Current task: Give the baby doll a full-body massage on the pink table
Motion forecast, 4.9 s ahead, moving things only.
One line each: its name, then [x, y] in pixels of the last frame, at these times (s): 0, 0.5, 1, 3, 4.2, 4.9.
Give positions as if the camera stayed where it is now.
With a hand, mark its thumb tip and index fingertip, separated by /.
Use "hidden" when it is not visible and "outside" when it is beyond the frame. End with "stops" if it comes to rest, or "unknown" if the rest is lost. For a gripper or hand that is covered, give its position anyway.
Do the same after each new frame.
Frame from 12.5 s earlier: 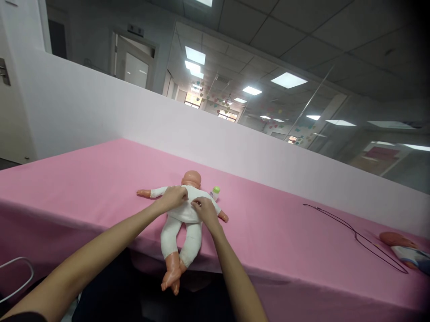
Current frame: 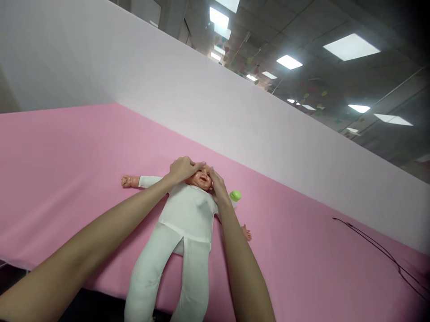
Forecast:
left hand: [204, 163]/[193, 174] [205, 164]/[194, 175] [205, 183]/[206, 170] [185, 196]/[182, 183] [162, 171]/[151, 175] [172, 193]/[177, 185]
right hand: [210, 168]/[204, 169] [209, 168]/[203, 168] [202, 184]/[203, 165] [209, 206]/[205, 199] [254, 214]/[249, 214] [227, 216]/[229, 208]

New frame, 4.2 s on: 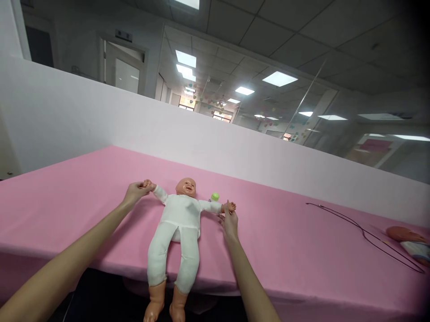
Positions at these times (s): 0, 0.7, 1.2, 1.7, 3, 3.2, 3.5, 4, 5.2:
left hand: [158, 186]/[151, 191] [167, 199]/[169, 195] [167, 202]/[173, 197] [159, 193]/[159, 197] [165, 206]/[173, 205] [161, 200]/[162, 198] [162, 198]/[162, 197] [159, 198]/[160, 197] [162, 205]/[171, 202]
right hand: [223, 202]/[223, 206] [206, 208]/[208, 203] [203, 212]/[204, 204] [215, 207]/[216, 208] [197, 218]/[195, 211] [207, 210]/[209, 205] [207, 210]/[210, 204] [208, 209]/[210, 208] [197, 217]/[198, 208]

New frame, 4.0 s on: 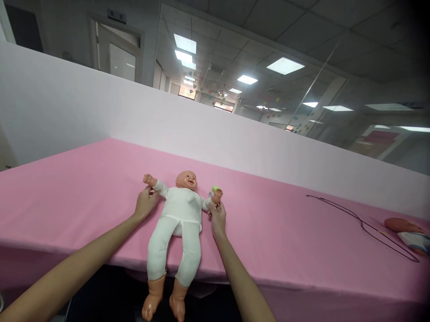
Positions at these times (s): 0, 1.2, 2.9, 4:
left hand: [159, 191]/[160, 190] [162, 198]/[171, 194] [146, 187]/[142, 188] [220, 185]/[222, 184]
right hand: [209, 202]/[211, 201] [198, 209]/[199, 201] [225, 207]/[229, 205] [210, 189]/[211, 180]

